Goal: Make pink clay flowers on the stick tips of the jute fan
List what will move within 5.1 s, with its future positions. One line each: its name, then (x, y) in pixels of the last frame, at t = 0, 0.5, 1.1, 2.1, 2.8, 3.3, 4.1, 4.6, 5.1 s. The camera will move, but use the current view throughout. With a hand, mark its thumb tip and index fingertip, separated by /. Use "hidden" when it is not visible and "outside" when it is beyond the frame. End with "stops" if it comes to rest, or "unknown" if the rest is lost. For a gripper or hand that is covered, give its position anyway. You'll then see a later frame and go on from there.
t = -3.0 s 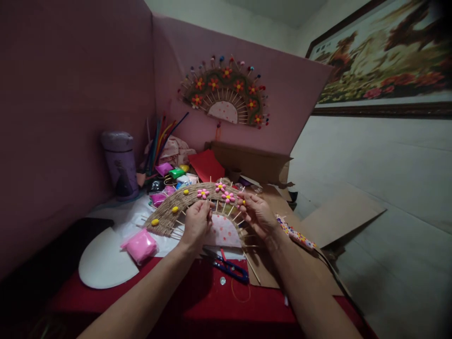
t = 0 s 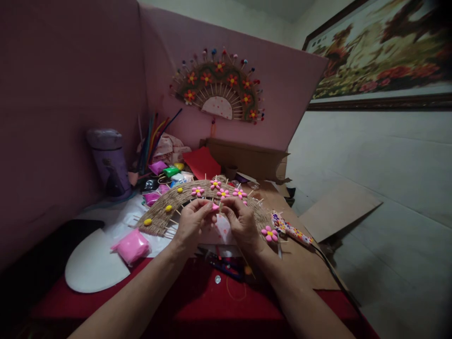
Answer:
lump of pink clay: (215, 207) hidden hidden hidden (217, 204) (218, 202) (224, 207) (219, 206) (223, 207)
left hand: (216, 203)/(212, 205) (246, 236)/(247, 237) (244, 219)/(253, 216) (219, 197)/(220, 191) (224, 202)/(223, 195) (225, 204)/(220, 198) (227, 206)/(226, 201) (225, 207)/(225, 208) (225, 204)/(223, 203)
right hand: (224, 207)/(220, 205) (237, 202)/(230, 205) (246, 201)/(235, 202) (227, 212)/(222, 207) (227, 209)/(221, 206) (222, 210)/(219, 198) (225, 208)/(226, 201) (225, 210)/(223, 205) (225, 210)/(224, 206)

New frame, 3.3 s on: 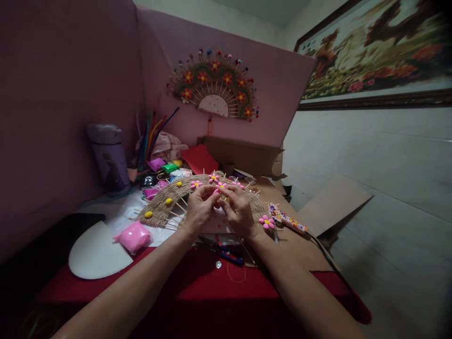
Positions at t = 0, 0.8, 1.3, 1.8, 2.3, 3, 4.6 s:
left hand: (224, 193)/(219, 189) (226, 195)/(224, 191) (224, 197)/(224, 198) (223, 193)/(222, 193) (224, 193)/(223, 193) (224, 193)/(225, 190) (221, 191)/(220, 191)
right hand: (220, 200)/(217, 188) (223, 198)/(225, 192) (224, 199)/(221, 194) (223, 200)/(222, 196) (224, 197)/(222, 196) (226, 199)/(218, 195) (249, 189)/(243, 182)

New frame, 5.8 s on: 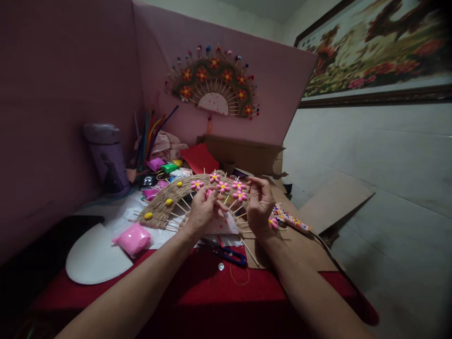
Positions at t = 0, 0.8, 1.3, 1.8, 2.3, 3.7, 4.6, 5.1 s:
lump of pink clay: (209, 194) (211, 197) (202, 191) (214, 196) (203, 193) (212, 195) (220, 195) hidden
left hand: (221, 189)/(217, 191) (212, 182)/(212, 192) (214, 184)/(210, 191) (212, 182)/(216, 192) (214, 184)/(210, 194) (216, 191)/(217, 186) (224, 190)/(221, 187) (224, 193)/(220, 194)

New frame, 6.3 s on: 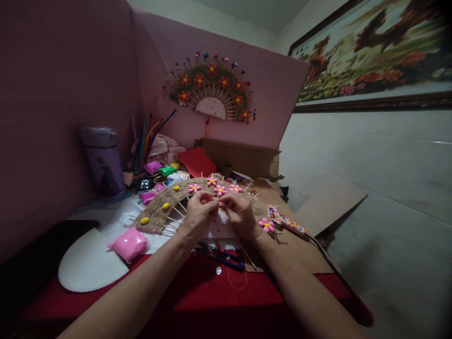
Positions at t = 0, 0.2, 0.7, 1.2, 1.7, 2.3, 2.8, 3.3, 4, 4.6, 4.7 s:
lump of pink clay: hidden hidden hidden hidden (216, 210) (213, 214) (212, 213) (210, 210) (207, 206) stops
small pink clay petal: (218, 200) (219, 202) (231, 192) (224, 198) (221, 200) (220, 198) (220, 198) (219, 199) (228, 195) stops
left hand: (224, 200)/(212, 197) (222, 199)/(211, 196) (219, 195)/(215, 192) (224, 196)/(220, 208) (222, 194)/(219, 206) (222, 193)/(218, 205) (223, 196)/(219, 203) (222, 193)/(216, 205) (216, 195)/(217, 191) stops
right hand: (220, 204)/(218, 204) (219, 204)/(219, 203) (233, 191)/(232, 197) (223, 199)/(222, 196) (221, 200)/(219, 195) (222, 201)/(219, 196) (223, 201)/(219, 196) (221, 201)/(219, 199) (228, 198)/(227, 198) stops

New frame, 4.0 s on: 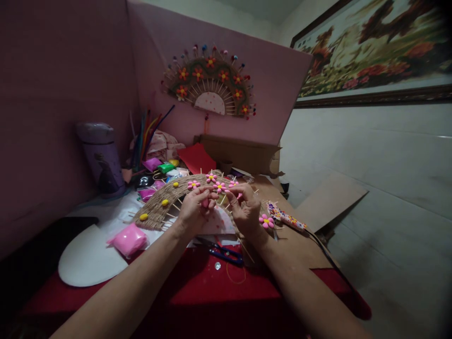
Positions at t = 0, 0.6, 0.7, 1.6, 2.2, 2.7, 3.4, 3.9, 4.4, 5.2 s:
lump of pink clay: (206, 202) (206, 202) (205, 202) (208, 212) stops
left hand: (214, 191)/(216, 187) (212, 191)/(213, 188) (211, 191)/(214, 188) (222, 191)/(219, 202) (223, 193)/(219, 201) (222, 192)/(219, 200) (222, 192)/(217, 201) (222, 192)/(218, 201) stops

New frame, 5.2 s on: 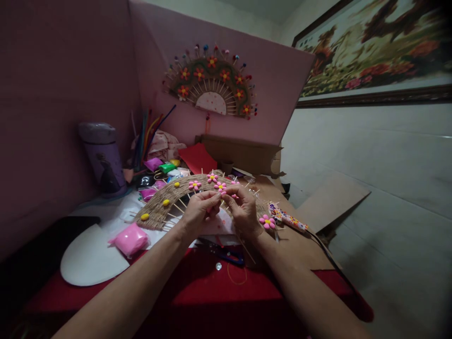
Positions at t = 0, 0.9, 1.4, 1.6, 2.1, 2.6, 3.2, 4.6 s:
small pink clay petal: (222, 194) (222, 194) (221, 194) (220, 193) (220, 194) (219, 195) (188, 177) (182, 181)
left hand: (224, 194)/(222, 200) (223, 193)/(218, 199) (222, 191)/(218, 199) (220, 189)/(216, 199) (221, 190)/(217, 200) (218, 189)/(217, 198) (213, 209)/(217, 211) (213, 216)/(219, 215)
right hand: (224, 194)/(224, 194) (224, 197)/(222, 192) (223, 197)/(221, 196) (224, 197)/(221, 196) (222, 199)/(219, 195) (223, 196)/(221, 195) (188, 179)/(188, 178) (187, 181)/(180, 180)

